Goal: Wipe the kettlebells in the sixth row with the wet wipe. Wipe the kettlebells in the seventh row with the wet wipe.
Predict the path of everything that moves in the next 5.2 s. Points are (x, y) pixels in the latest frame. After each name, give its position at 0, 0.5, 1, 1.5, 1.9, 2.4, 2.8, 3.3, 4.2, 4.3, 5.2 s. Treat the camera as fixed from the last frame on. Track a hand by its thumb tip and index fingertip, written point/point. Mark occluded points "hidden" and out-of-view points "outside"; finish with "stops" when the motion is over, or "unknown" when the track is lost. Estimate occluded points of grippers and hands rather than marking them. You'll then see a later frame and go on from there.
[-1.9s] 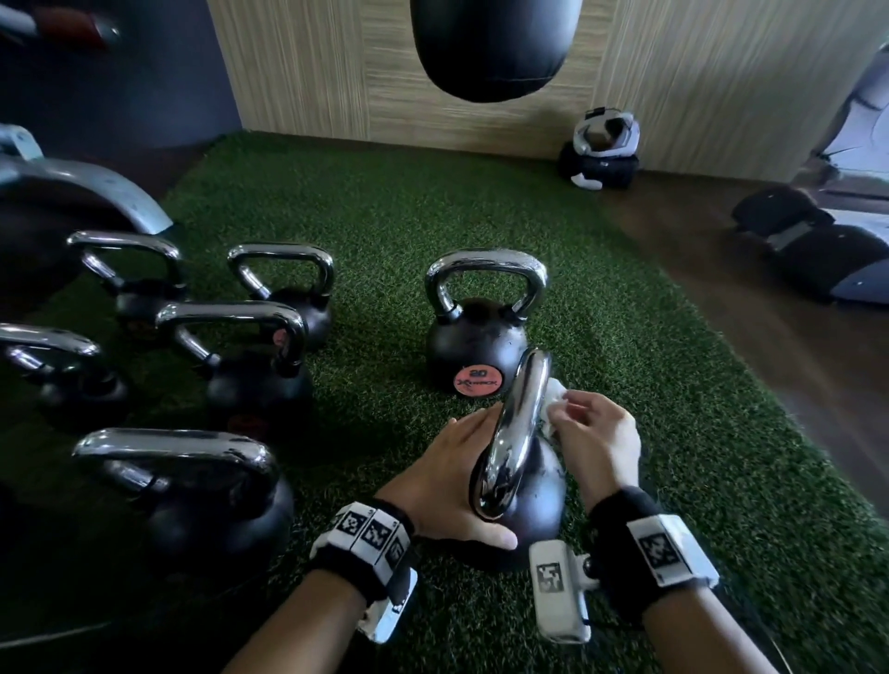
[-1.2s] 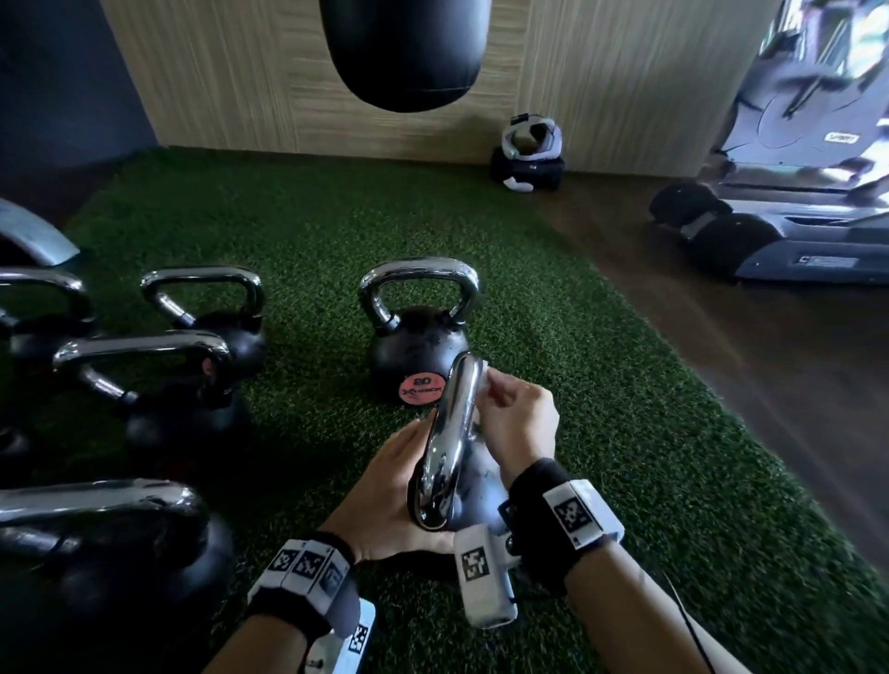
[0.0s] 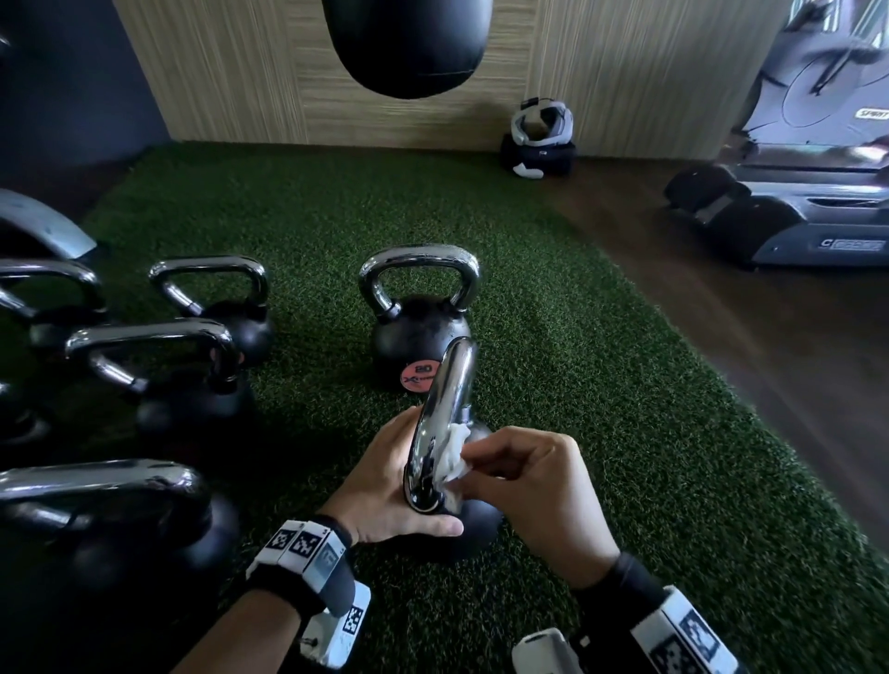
white wet wipe: (453, 453) (458, 456) (462, 440) (467, 423) (473, 380) (480, 361) hidden hidden hidden hidden (485, 251)
left hand: (457, 531)/(453, 422) (464, 529)/(455, 421) (463, 526)/(442, 407) (462, 527)/(441, 411) (463, 524)/(440, 408) (453, 526)/(424, 409) (464, 510)/(433, 412) (425, 486)/(407, 390) (409, 442)/(467, 362) (404, 437)/(466, 366) (396, 330)/(366, 317)
right hand: (452, 491)/(463, 463) (457, 469)/(444, 448) (444, 477)/(426, 478) (464, 413)/(441, 402) (461, 402)/(468, 379) (474, 372)/(481, 367) (481, 384)/(474, 386) (462, 400)/(475, 378) (473, 439)/(508, 401) (478, 442)/(514, 405) (485, 264)/(472, 227)

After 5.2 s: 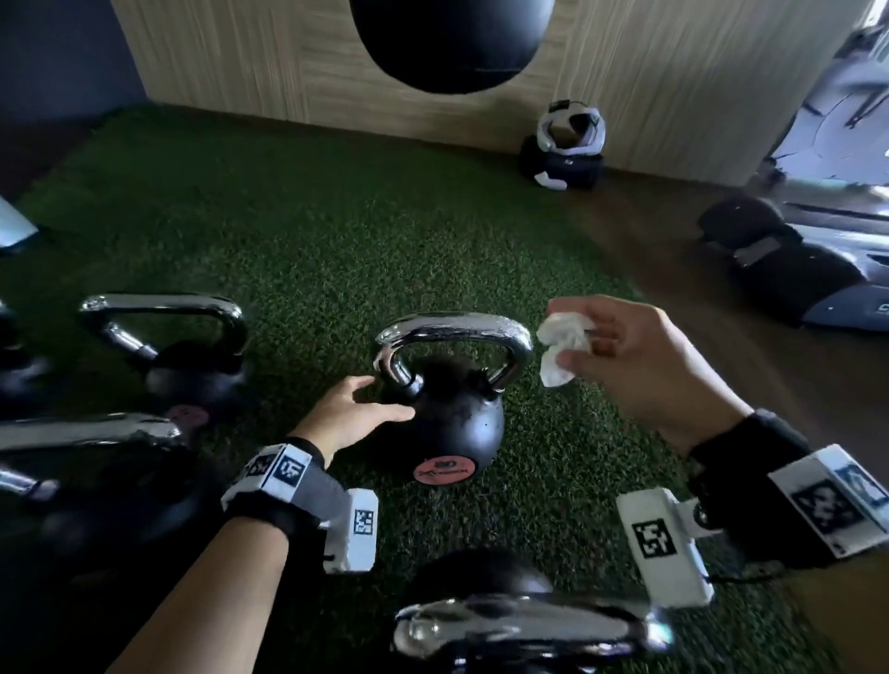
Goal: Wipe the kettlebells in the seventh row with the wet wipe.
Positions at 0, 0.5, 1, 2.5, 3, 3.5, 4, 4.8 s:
black kettlebell with chrome handle: (447, 406) (444, 398) (444, 395) (443, 367) (443, 367) (453, 382) (445, 370) (447, 377)
white wet wipe: (561, 346) (475, 286) (492, 326) (461, 366) (428, 293) (432, 318) (400, 327) (378, 386)
left hand: (415, 413)/(372, 379) (455, 396)/(428, 386) (452, 390)/(432, 376) (449, 333)/(469, 373) (419, 296)/(412, 256) (414, 318)/(422, 291) (381, 329)/(390, 314) (398, 386)/(402, 403)
right hand: (558, 362)/(546, 309) (482, 288)/(466, 253) (522, 346)/(490, 304) (467, 377)/(469, 357) (523, 361)/(536, 339) (479, 386)/(487, 378) (473, 370)/(480, 373) (477, 383)/(482, 373)

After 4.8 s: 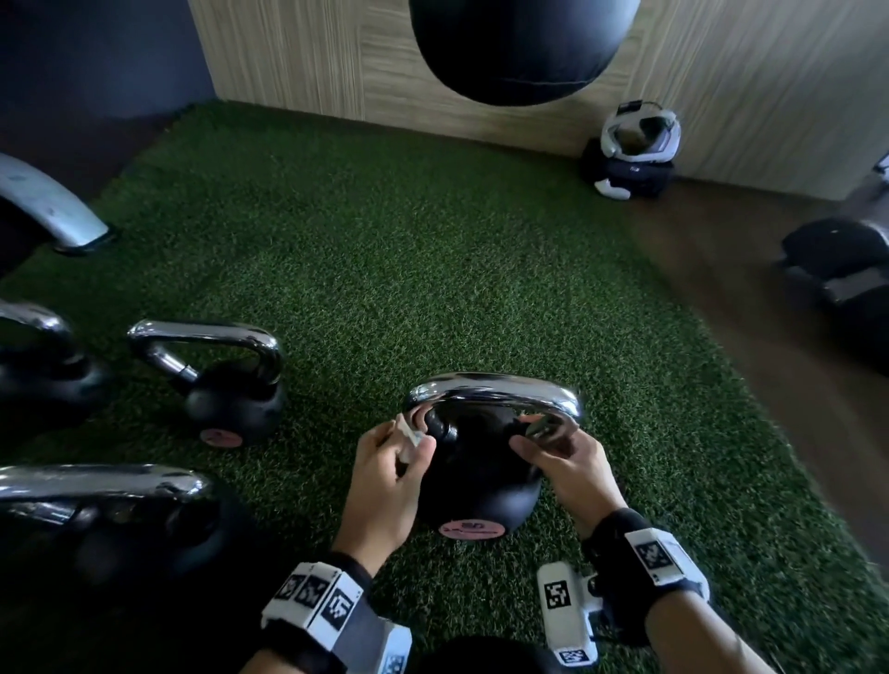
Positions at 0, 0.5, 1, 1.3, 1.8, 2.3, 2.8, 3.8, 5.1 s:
black kettlebell with chrome handle: (481, 459) (493, 462) (487, 461) (488, 463) (486, 462) (489, 457) (488, 458) (503, 457) (504, 446)
white wet wipe: (407, 436) (433, 394) (464, 388) (470, 356) (487, 366) (490, 500) (478, 485) (575, 396) (516, 345)
left hand: (428, 440)/(432, 456) (445, 405)/(434, 408) (461, 391)/(454, 383) (471, 343)/(471, 345) (477, 377)/(476, 359) (484, 502)/(481, 483) (480, 494)/(479, 479) (482, 515)/(464, 406) (494, 496)/(476, 404)
right hand: (514, 444)/(521, 429) (524, 511)/(536, 498) (484, 446)/(495, 404) (485, 450)/(492, 412) (490, 445)/(492, 415) (485, 447)/(493, 415) (486, 446)/(494, 409) (562, 394)/(566, 373) (519, 369)/(509, 361)

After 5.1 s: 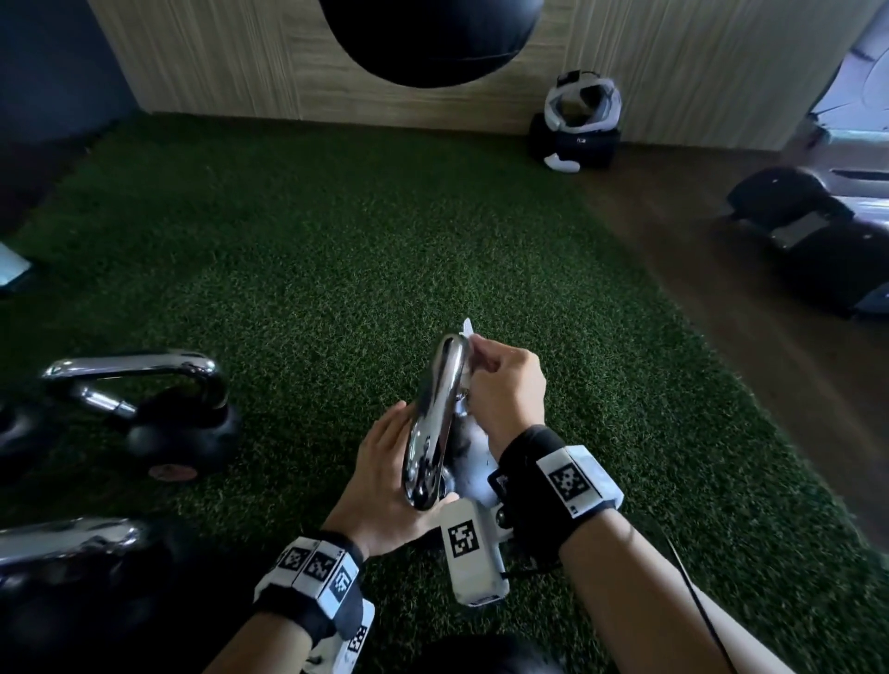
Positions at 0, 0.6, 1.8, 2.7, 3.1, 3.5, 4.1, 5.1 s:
white wet wipe: (468, 333) (464, 353) (458, 489) (392, 463) (458, 448) (465, 412) hidden hidden
left hand: (457, 494)/(431, 400) (461, 501)/(436, 403) (473, 524)/(453, 434) (465, 519)/(426, 406) (467, 519)/(436, 405) (465, 520)/(434, 404) (467, 523)/(432, 406) (468, 424)/(455, 420)
right hand: (474, 358)/(463, 350) (478, 358)/(461, 341) (443, 492)/(452, 485) (442, 479)/(410, 468) (444, 449)/(426, 429) (450, 405)/(450, 390) (445, 376)/(461, 371) (445, 389)/(455, 370)

